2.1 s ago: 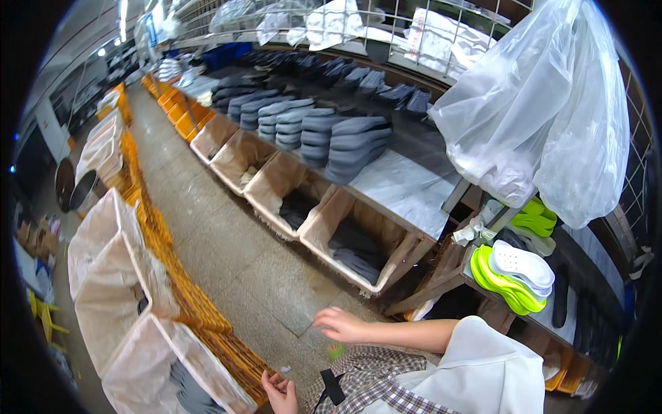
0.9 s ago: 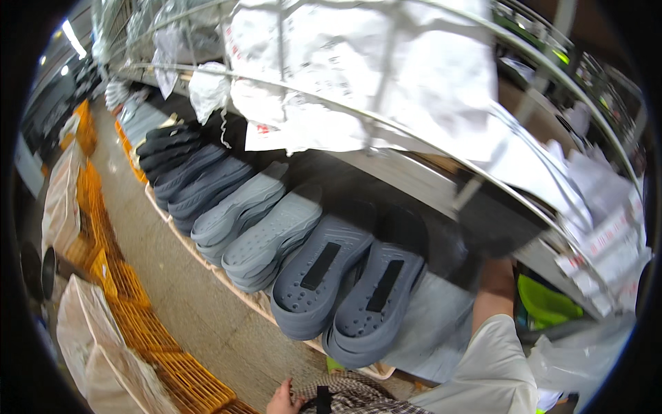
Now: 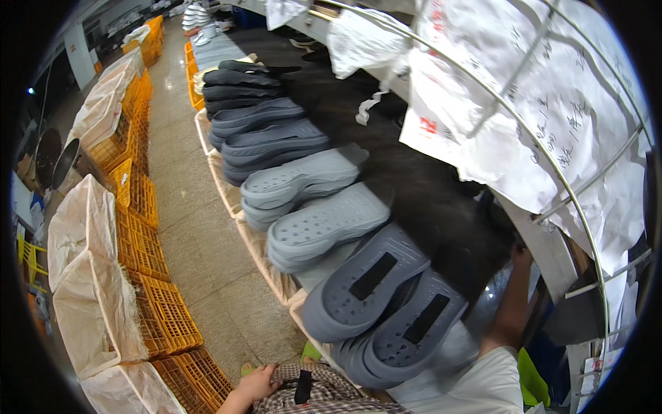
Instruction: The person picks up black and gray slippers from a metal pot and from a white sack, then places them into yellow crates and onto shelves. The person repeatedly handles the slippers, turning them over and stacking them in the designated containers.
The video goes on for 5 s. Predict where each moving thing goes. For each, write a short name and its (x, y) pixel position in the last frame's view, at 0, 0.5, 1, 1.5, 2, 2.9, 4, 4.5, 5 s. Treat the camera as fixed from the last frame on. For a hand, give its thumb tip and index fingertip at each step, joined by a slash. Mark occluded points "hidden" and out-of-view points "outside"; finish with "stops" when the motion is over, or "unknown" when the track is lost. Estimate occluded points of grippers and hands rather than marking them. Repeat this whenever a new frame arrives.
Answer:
light gray slipper pair: hidden (492, 260) (107, 341) (118, 351) (127, 358) (141, 379) (136, 387) outside (424, 408)
light gray slipper pair: hidden (470, 262) (100, 350) (102, 359) (109, 368) (114, 384) (122, 387) (151, 392) (189, 402)
left hand: (282, 384)/(276, 366) (256, 354)/(251, 328) (125, 325)/(151, 310) (123, 337)/(137, 328) (138, 346)/(148, 327) (136, 369)/(131, 328) (125, 374)/(139, 340) (160, 377)/(168, 332) (193, 382)/(203, 330)
right hand: (527, 234)/(524, 236) (520, 304)/(497, 284) (183, 393)/(170, 356) (160, 395)/(151, 365) (161, 403)/(158, 347) (174, 399)/(166, 370) outside/(178, 363) outside (450, 407)/(438, 393)

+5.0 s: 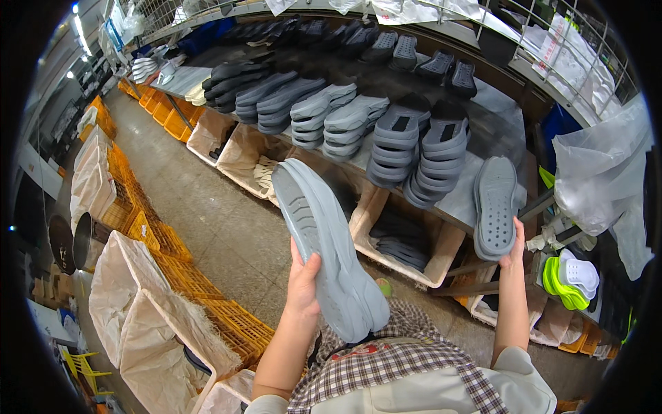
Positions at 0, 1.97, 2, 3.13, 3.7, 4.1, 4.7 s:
light gray slipper pair: (494, 207) (481, 195) stops
light gray slipper pair: (329, 252) (263, 315) (263, 315) (264, 289) (304, 269) (479, 204) (512, 203)
left hand: (318, 255)/(303, 225) (258, 297)/(273, 272) (258, 297)/(272, 272) (237, 309)/(220, 285) (227, 319)/(237, 275) (277, 296)/(279, 272) (319, 269)/(321, 258)
right hand: (515, 218)/(499, 213) (307, 361)/(282, 306) (307, 361)/(282, 306) (303, 313)/(291, 260) (340, 279)/(309, 280) (491, 254)/(484, 206) (514, 213)/(524, 201)

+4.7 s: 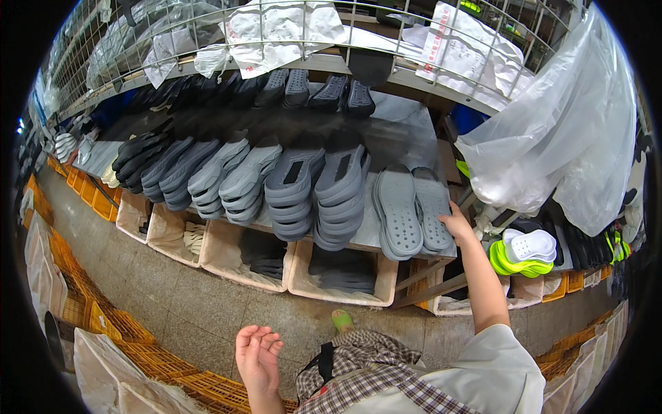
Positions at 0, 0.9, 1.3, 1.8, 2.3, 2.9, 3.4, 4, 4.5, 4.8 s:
light gray slipper pair: (432, 211) (406, 206) (406, 206) hidden hidden hidden hidden hidden hidden hidden
stack of dark gray slippers: (341, 191) (356, 198) (361, 211) (331, 316) (209, 396) (66, 317) (62, 337) (74, 347) (69, 343) hidden
left hand: (253, 339)/(252, 328) (313, 291)/(301, 279) (323, 256)/(318, 247) (288, 383)/(278, 343) outside (151, 410)/outside (136, 398)/(137, 401) stops
right hand: (440, 217)/(448, 200) (343, 127)/(344, 135) (368, 158)/(365, 153) (329, 229)/(333, 211) (225, 377)/(228, 368) (63, 309)/(63, 303) unknown

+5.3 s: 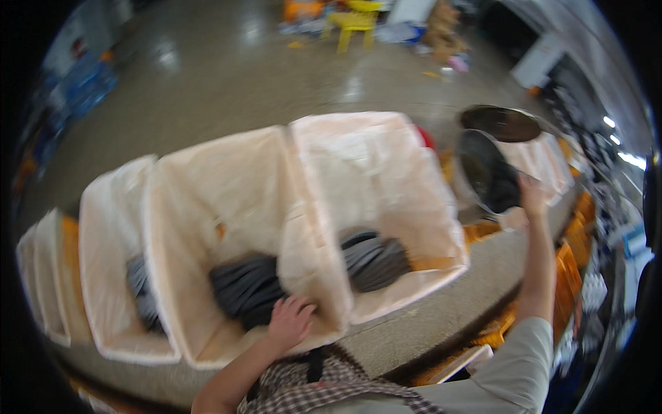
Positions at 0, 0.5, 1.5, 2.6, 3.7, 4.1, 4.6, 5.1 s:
stack of dark gray slippers: (504, 187) (507, 181) (253, 241) hidden hidden (262, 249) stops
left hand: (310, 325)/(312, 308) (284, 345)/(285, 328) (168, 360)/(163, 354) (173, 368)/(166, 366) (167, 365)/(169, 364) (167, 354)/(155, 345) (235, 361)/(249, 346) outside
right hand: (525, 186)/(523, 177) (541, 183)/(537, 163) (247, 214)/(245, 213) (265, 252)/(262, 238) (265, 259)/(263, 236) (253, 258)/(258, 246) outside/(309, 410) unknown

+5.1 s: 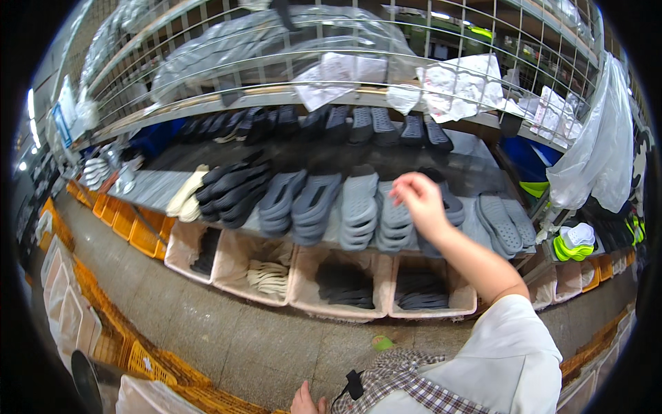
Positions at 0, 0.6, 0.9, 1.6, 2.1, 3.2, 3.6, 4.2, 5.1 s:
dark gray slipper pair: (437, 135) hidden hidden (367, 241) (289, 398) (311, 385) (319, 381) (477, 241) (470, 225)
left hand: (322, 400)/(305, 383) (386, 347)/(375, 325) (391, 355)/(380, 336) (360, 314)/(326, 296) (279, 391)/(279, 365) (310, 388)/(312, 366) (320, 380)/(313, 363) (389, 347)/(362, 327) (367, 299)/(357, 295)
right hand: (399, 190)/(395, 188) (448, 153)/(451, 154) (454, 144)/(454, 146) (450, 262)/(421, 226) (395, 404)/(344, 381) (354, 371)/(329, 369) (375, 377)/(344, 366) (499, 271)/(491, 236) (431, 155)/(431, 153)

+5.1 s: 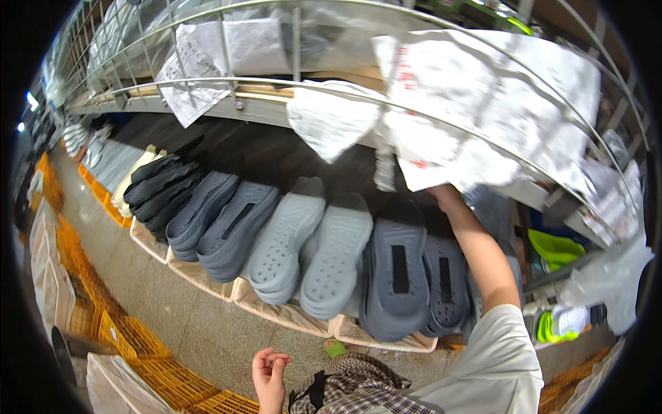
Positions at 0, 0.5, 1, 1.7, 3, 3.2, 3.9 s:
dark gray slipper pair: hidden hidden (278, 272) outside (232, 387) (231, 387) (226, 386)
stack of dark gray slippers: (396, 277) (396, 277) (396, 277) (396, 277) (395, 283) (399, 274) (277, 391)
left hand: (279, 359)/(271, 349) (281, 362)/(273, 354) (255, 370)/(232, 339) outside/(186, 403) (228, 397)/(231, 385) (229, 395)/(230, 382) (234, 403)/(217, 390)
right hand: (422, 170)/(424, 164) (425, 138)/(422, 139) (415, 309)/(376, 275) outside (416, 232)/(416, 231) (408, 231)/(402, 238) (303, 376)/(292, 366)

